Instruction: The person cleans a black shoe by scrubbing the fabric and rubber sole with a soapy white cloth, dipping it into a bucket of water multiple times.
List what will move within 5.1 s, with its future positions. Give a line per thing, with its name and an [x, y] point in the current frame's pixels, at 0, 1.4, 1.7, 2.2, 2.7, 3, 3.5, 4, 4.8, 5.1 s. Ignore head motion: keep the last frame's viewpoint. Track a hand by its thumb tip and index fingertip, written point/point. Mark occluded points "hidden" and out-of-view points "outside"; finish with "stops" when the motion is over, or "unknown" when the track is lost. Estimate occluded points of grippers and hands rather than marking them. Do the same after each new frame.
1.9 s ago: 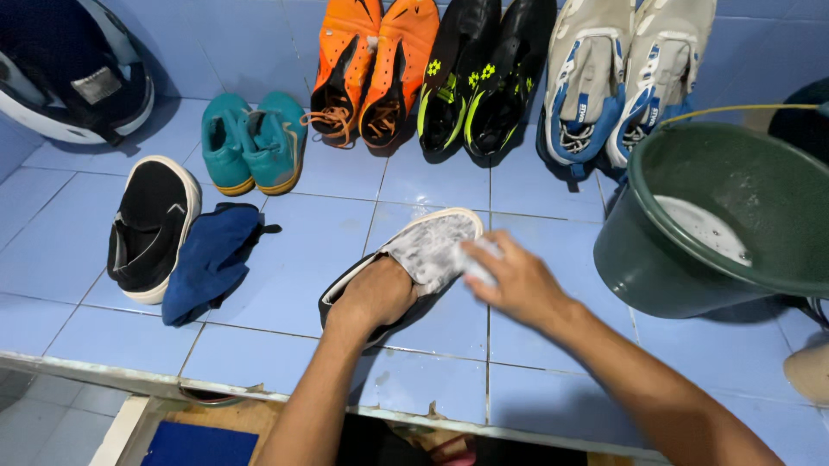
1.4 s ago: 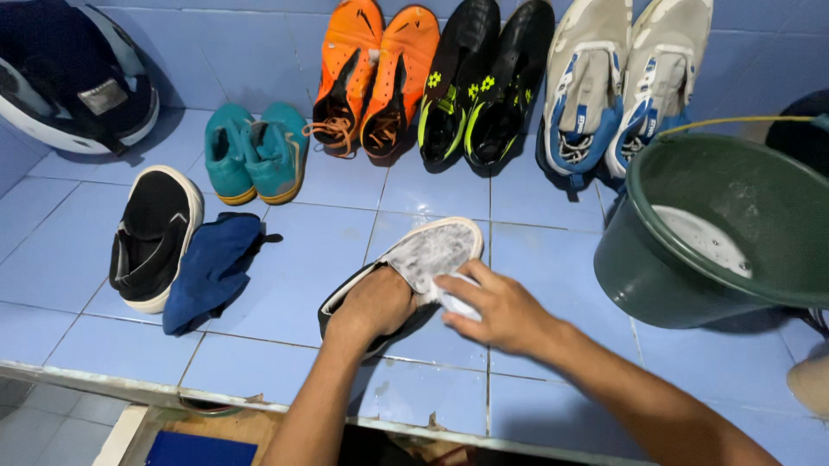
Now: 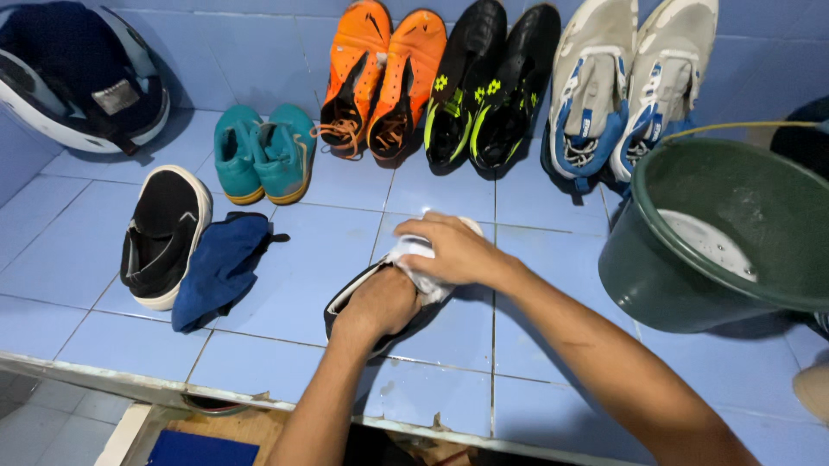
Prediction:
small soapy white scrubber: [413, 252] [428, 247] [439, 261] [458, 276] [460, 301] [452, 303] [466, 257] [443, 246] [412, 245] [410, 239]
right hand: [404, 268]/[393, 240] [421, 264]/[413, 235] [428, 273]/[420, 244] [449, 297]/[441, 264] [449, 323]/[437, 289] [443, 327]/[431, 291] [457, 277]/[452, 246] [440, 267]/[430, 240] [400, 260]/[388, 237] [396, 252]/[387, 233]

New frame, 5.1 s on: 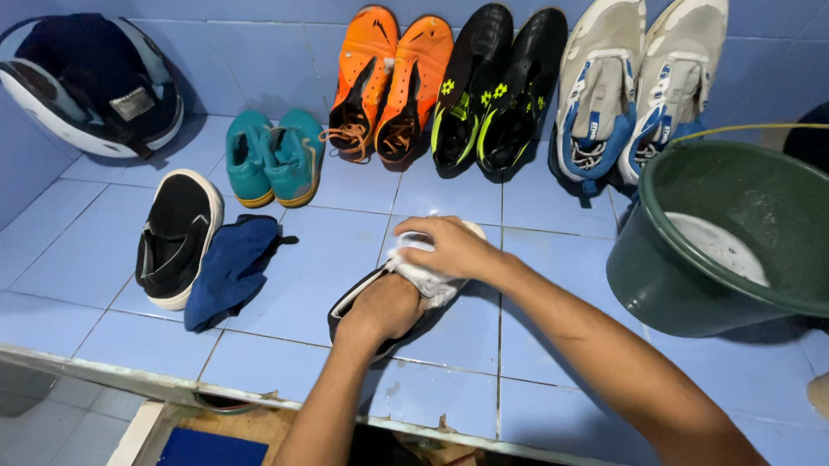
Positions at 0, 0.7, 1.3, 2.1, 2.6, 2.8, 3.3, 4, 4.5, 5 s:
black slip-on shoe with white sole: [413, 285] [416, 289] [425, 285] [438, 272] [444, 273] [444, 276] [446, 271] [445, 272] [448, 266] [448, 266]
small soapy white scrubber: [414, 246] [478, 259] [504, 248] [481, 256] [481, 267] [481, 275] [505, 252] [522, 240] [457, 302] [481, 274]
left hand: [426, 308]/[410, 311] [436, 307]/[422, 312] [385, 329]/[371, 328] [404, 305]/[387, 314] [413, 310]/[394, 318] [414, 312]/[395, 321] [416, 312]/[398, 321] [410, 310]/[390, 321] [417, 307]/[398, 318] [418, 309]/[402, 319]
right hand: [401, 260]/[392, 240] [472, 277]/[467, 247] [491, 261]/[495, 230] [472, 280]/[474, 246] [471, 293]/[482, 254] [473, 299]/[482, 260] [491, 274]/[502, 239] [507, 260]/[523, 228] [443, 328]/[442, 291] [473, 297]/[470, 260]

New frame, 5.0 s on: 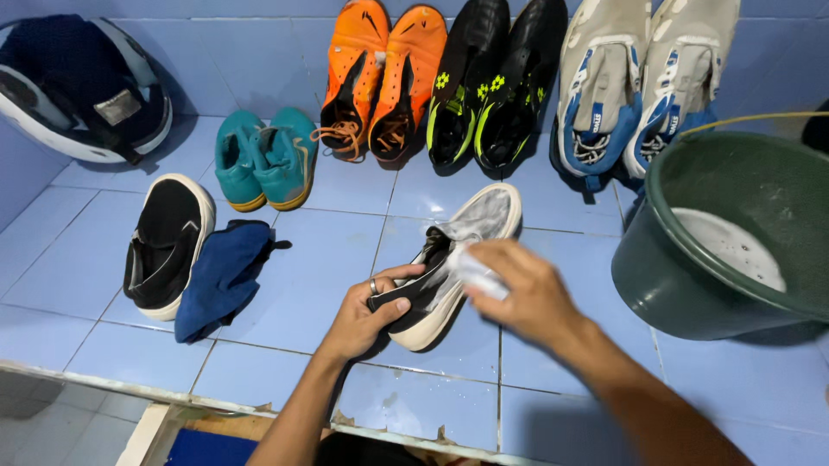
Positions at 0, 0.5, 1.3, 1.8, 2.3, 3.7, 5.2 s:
black slip-on shoe with white sole: [444, 265] [450, 262] [449, 259] [451, 262] [459, 249] [463, 250] [462, 261]
small soapy white scrubber: [478, 274] [460, 296] [453, 299] [480, 280] [416, 289] [441, 281] [455, 311]
left hand: [412, 311]/[396, 321] [416, 310]/[402, 321] [409, 305]/[399, 320] [412, 303]/[405, 319] [411, 302]/[411, 312] stops
right hand: [470, 298]/[466, 260] [445, 324]/[437, 290] [444, 324]/[433, 288] [474, 308]/[473, 269] [405, 316]/[404, 268] [434, 310]/[434, 268] [450, 336]/[439, 296]

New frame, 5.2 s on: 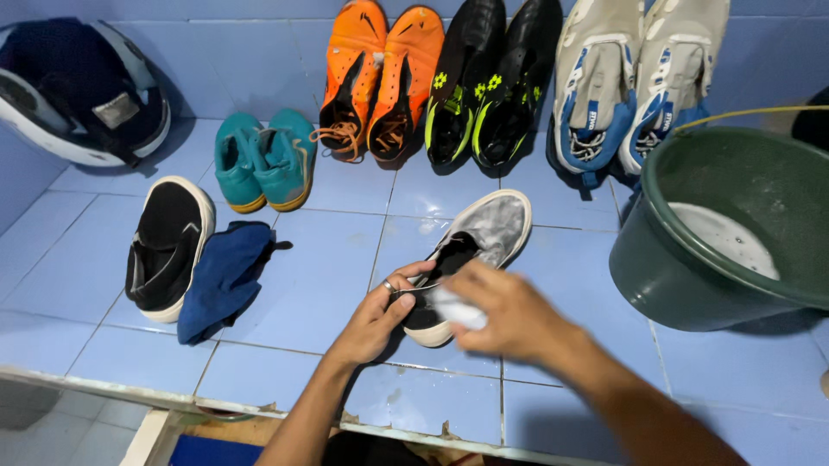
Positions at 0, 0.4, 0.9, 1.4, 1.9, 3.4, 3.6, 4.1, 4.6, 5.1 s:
black slip-on shoe with white sole: [464, 259] [463, 258] [468, 263] [468, 262] [469, 263] [477, 283] [479, 283] [475, 282] [465, 281] [465, 276]
small soapy white scrubber: [457, 308] [444, 313] [448, 310] [466, 297] [442, 319] hidden hidden [720, 217] [499, 264] [485, 263]
left hand: [416, 302]/[419, 312] [411, 298]/[415, 312] [409, 298]/[414, 313] [412, 297]/[416, 313] [406, 298]/[405, 313] [414, 338]/[424, 291] [430, 374]/[427, 289] [412, 333]/[417, 280] [420, 340]/[416, 270] [420, 334]/[416, 263]
right hand: [453, 333]/[442, 294] [439, 345]/[430, 304] [445, 339]/[434, 304] [465, 329]/[453, 291] [445, 350]/[422, 325] [721, 263]/[672, 246] [721, 262]/[680, 245] [714, 249]/[698, 200] [500, 287]/[493, 240] [477, 284]/[471, 247]

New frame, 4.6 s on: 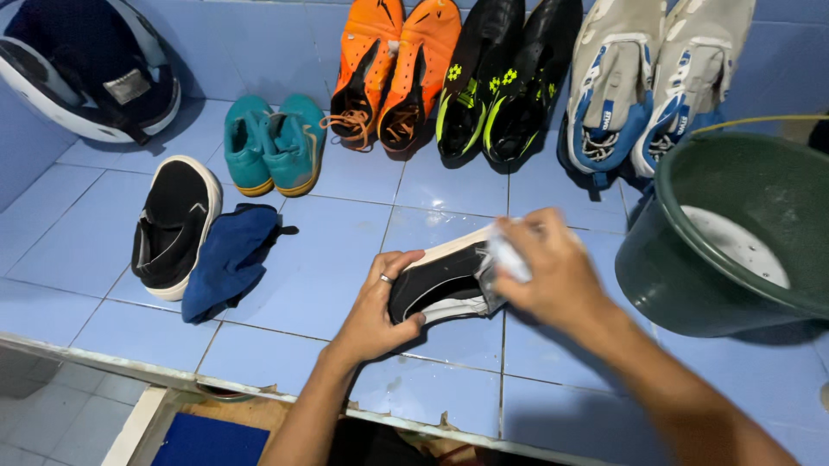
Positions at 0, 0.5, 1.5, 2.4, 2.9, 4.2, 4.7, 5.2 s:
black slip-on shoe with white sole: [471, 272] [471, 268] [486, 260] [474, 263] stops
small soapy white scrubber: [506, 256] [493, 255] [424, 288] [478, 261] [466, 268] [475, 263] [451, 277] [490, 257]
right hand: [506, 280]/[501, 232] [483, 276]/[479, 238] [413, 313]/[403, 277] [468, 278]/[475, 242] [457, 287]/[462, 255] [462, 284]/[465, 249] [440, 301]/[436, 271] [475, 273]/[479, 237]

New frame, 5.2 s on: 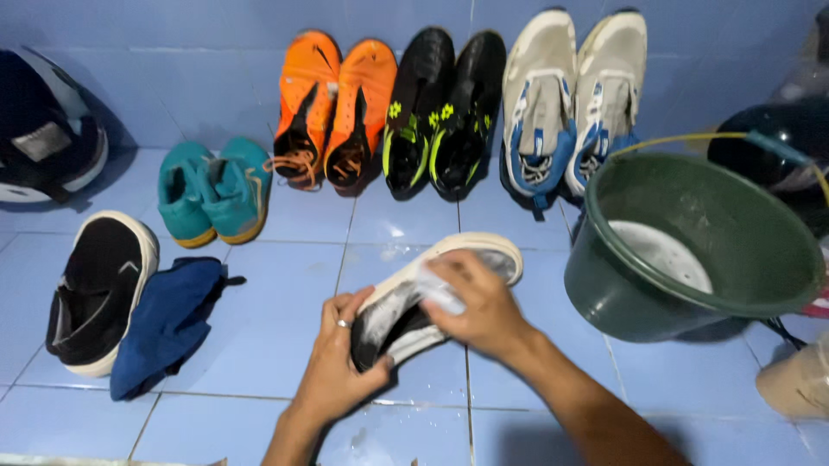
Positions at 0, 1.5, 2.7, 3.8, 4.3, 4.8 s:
black slip-on shoe with white sole: [425, 296] [422, 288] [426, 283] [427, 277] [436, 263] [429, 272]
small soapy white scrubber: [439, 290] [431, 297] [445, 262] [453, 258] [417, 295] [444, 263]
left hand: [389, 370]/[372, 295] [385, 360]/[368, 293] [391, 350]/[377, 278] [394, 345]/[378, 277] stops
right hand: [427, 308]/[426, 271] [423, 318]/[418, 278] [435, 284]/[439, 243] [443, 278]/[445, 240] [408, 322]/[398, 287] [435, 286]/[432, 249]

